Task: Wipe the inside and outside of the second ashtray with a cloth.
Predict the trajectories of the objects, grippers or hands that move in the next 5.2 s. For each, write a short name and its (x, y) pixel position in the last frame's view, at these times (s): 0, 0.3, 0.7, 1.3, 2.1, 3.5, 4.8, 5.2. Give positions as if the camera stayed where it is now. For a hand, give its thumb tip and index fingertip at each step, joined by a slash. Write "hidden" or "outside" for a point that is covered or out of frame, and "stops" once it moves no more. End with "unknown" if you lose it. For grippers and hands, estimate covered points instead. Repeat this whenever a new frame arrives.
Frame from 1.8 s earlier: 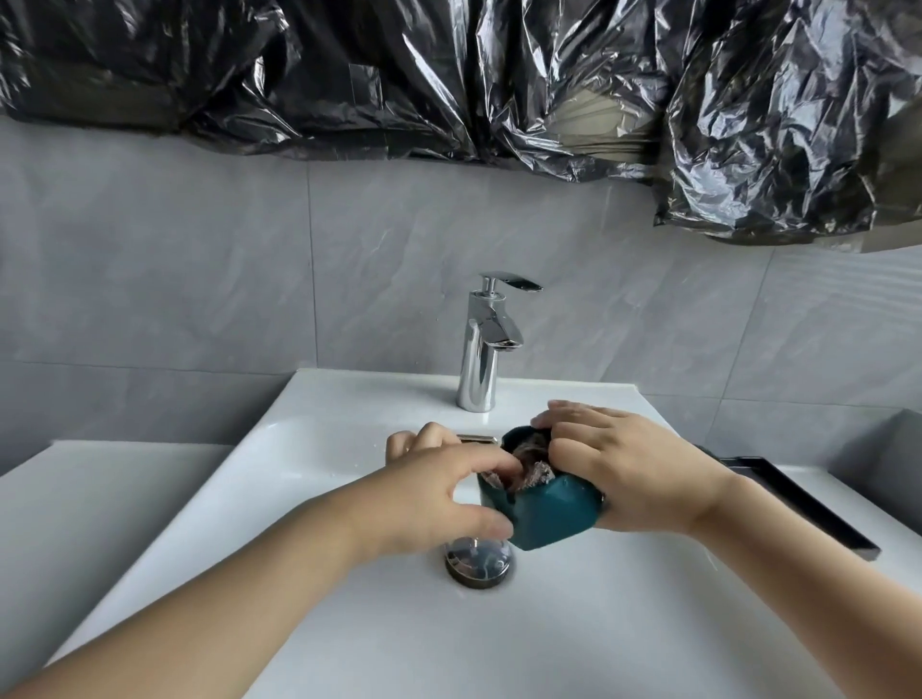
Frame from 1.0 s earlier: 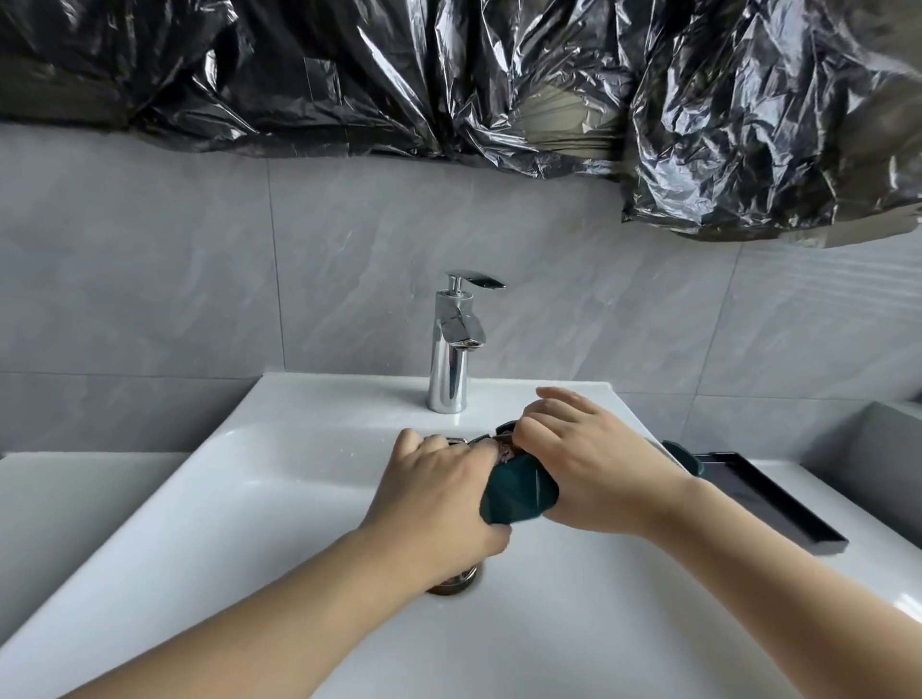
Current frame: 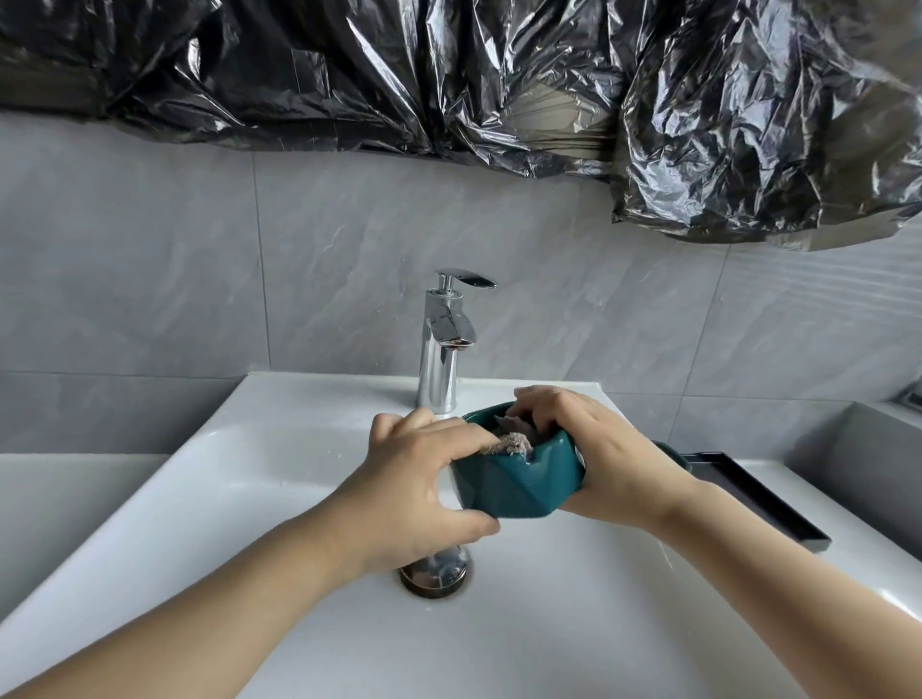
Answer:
teal hexagonal ashtray: (519, 466) (509, 483) (516, 471) (519, 467) (499, 489) hidden outside outside
grey-brown cloth: (511, 438) (497, 456) (505, 442) (507, 439) (491, 458) hidden outside outside
left hand: (505, 515)/(517, 450) (522, 526)/(494, 478) (520, 524)/(514, 458) (499, 509)/(502, 446) (467, 450)/(496, 446) unknown
right hand: (523, 476)/(535, 431) (531, 485)/(514, 450) (519, 491)/(525, 435) (525, 487)/(533, 429) (511, 472)/(508, 433) unknown

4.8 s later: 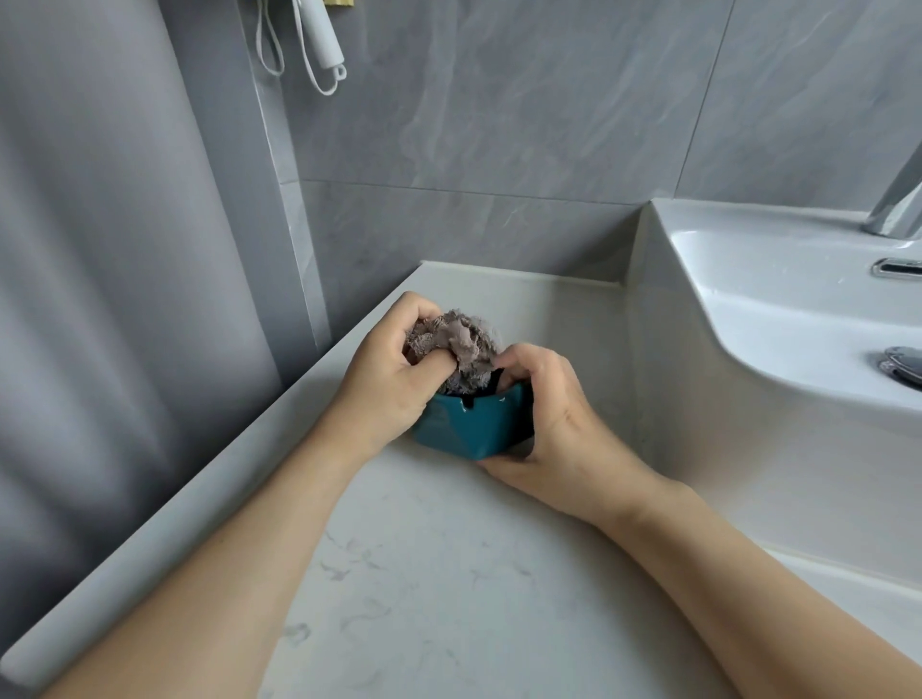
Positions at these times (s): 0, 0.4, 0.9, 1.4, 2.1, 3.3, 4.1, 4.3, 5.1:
teal hexagonal ashtray: (473, 415) (465, 407) (449, 403) (458, 403) (455, 398) (472, 393) (464, 395) (469, 393) (457, 388)
grey-brown cloth: (454, 350) (410, 316) (370, 409) (402, 432) (420, 449) (420, 461) (408, 457) (413, 461) (399, 435)
left hand: (454, 350)/(447, 337) (410, 317)/(390, 308) (373, 427)/(377, 380) (407, 405)/(405, 395) (423, 441)/(408, 422) (436, 432)/(410, 426) (416, 423)/(401, 416) (425, 425)/(402, 423) (414, 394)/(394, 390)
right hand: (480, 453)/(490, 361) (456, 475)/(482, 406) (424, 471)/(453, 420) (479, 412)/(486, 425) (470, 410)/(480, 420) (510, 394)/(489, 397) (465, 414)/(487, 416) (463, 416)/(490, 424) (500, 396)/(486, 400)

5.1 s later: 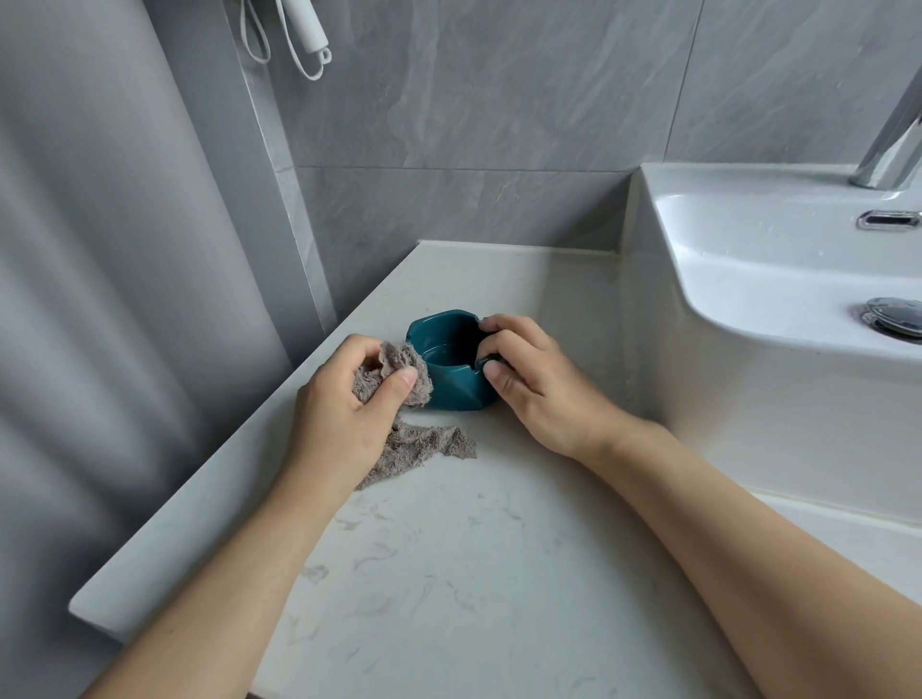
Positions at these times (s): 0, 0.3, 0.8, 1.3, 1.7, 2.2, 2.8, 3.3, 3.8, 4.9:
teal hexagonal ashtray: (452, 359) (453, 361) (456, 357) (463, 357) (456, 361) (465, 365) (463, 359) (457, 360) (452, 354) (474, 338)
grey-brown cloth: (399, 404) (415, 415) (413, 410) (419, 423) (410, 407) (419, 424) (426, 427) (427, 428) (442, 428) (383, 451)
left hand: (410, 365)/(393, 363) (431, 391)/(419, 380) (423, 377)/(400, 373) (441, 402)/(424, 389) (420, 370)/(406, 364) (431, 399)/(419, 391) (437, 400)/(423, 393) (436, 406)/(422, 402) (455, 412)/(443, 414) (459, 372)/(444, 350)
right hand: (492, 364)/(480, 369) (483, 368)/(474, 375) (482, 352)/(469, 362) (485, 364)/(478, 371) (456, 371)/(459, 379) (495, 366)/(478, 370) (468, 375)/(477, 390) (476, 367)/(477, 372) (488, 362)/(463, 367) (514, 357)/(500, 303)

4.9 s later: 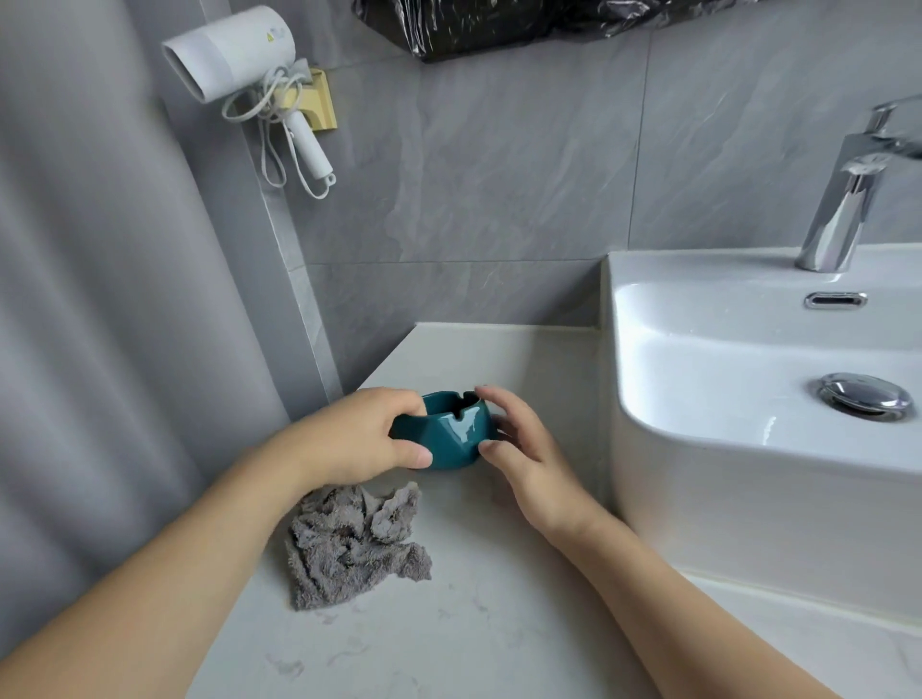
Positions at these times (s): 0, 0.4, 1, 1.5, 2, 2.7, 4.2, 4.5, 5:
teal hexagonal ashtray: (447, 429) (480, 406) (477, 429) (469, 454) (473, 449) (472, 448) (493, 460) (497, 451) (490, 444)
grey-brown cloth: (353, 543) (353, 543) (353, 543) (353, 543) (385, 540) (426, 422) (490, 441) (485, 433) (433, 444)
left hand: (433, 462)/(421, 441) (446, 390)/(458, 370) (459, 404)/(467, 421) (458, 420)/(456, 439) (393, 502)/(391, 480) (462, 393)/(465, 387) (516, 436)/(518, 418) (522, 409)/(522, 399) (469, 376)/(458, 374)
right hand: (483, 446)/(470, 396) (494, 410)/(506, 370) (511, 407)/(505, 432) (503, 409)/(509, 452) (436, 493)/(499, 433) (449, 484)/(491, 425) (457, 485)/(490, 443) (453, 475)/(483, 427) (457, 480)/(481, 436)

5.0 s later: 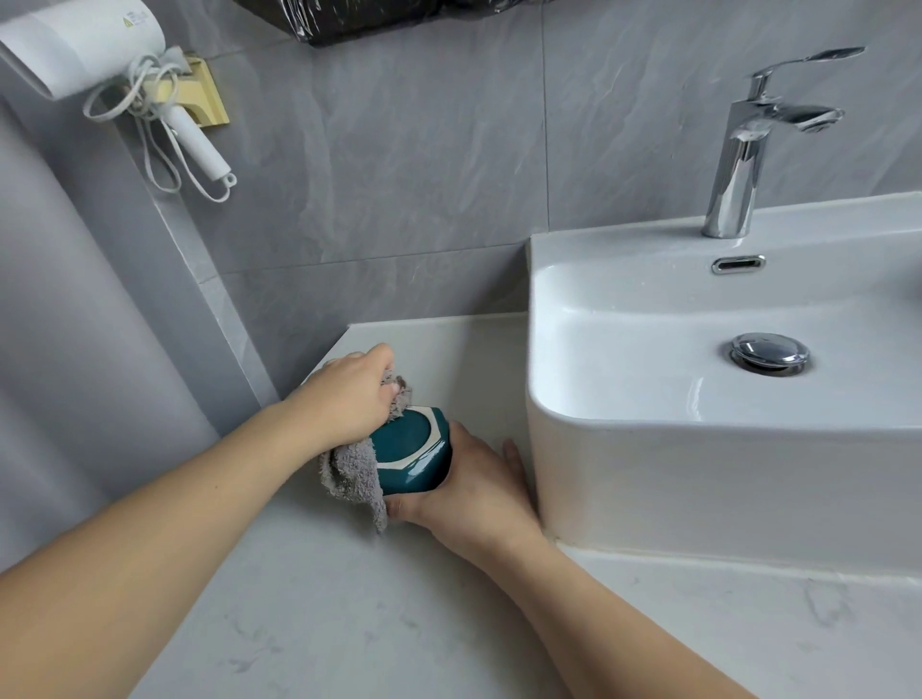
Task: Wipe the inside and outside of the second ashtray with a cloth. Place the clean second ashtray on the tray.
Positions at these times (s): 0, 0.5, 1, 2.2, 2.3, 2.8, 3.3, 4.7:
teal hexagonal ashtray: (409, 450) (412, 456) (397, 451) (380, 423) (391, 410) outside outside outside
grey-brown cloth: (356, 455) (348, 504) (321, 502) (264, 537) (264, 537) hidden hidden hidden
left hand: (393, 378)/(380, 377) (416, 422)/(406, 418) (342, 396)/(330, 395) (366, 418)/(348, 377) (363, 412)/(356, 351) outside outside outside
right hand: (374, 494)/(400, 443) (379, 495)/(401, 445) (374, 495)/(407, 430) (387, 459)/(405, 385) (409, 459)/(424, 369) outside outside outside

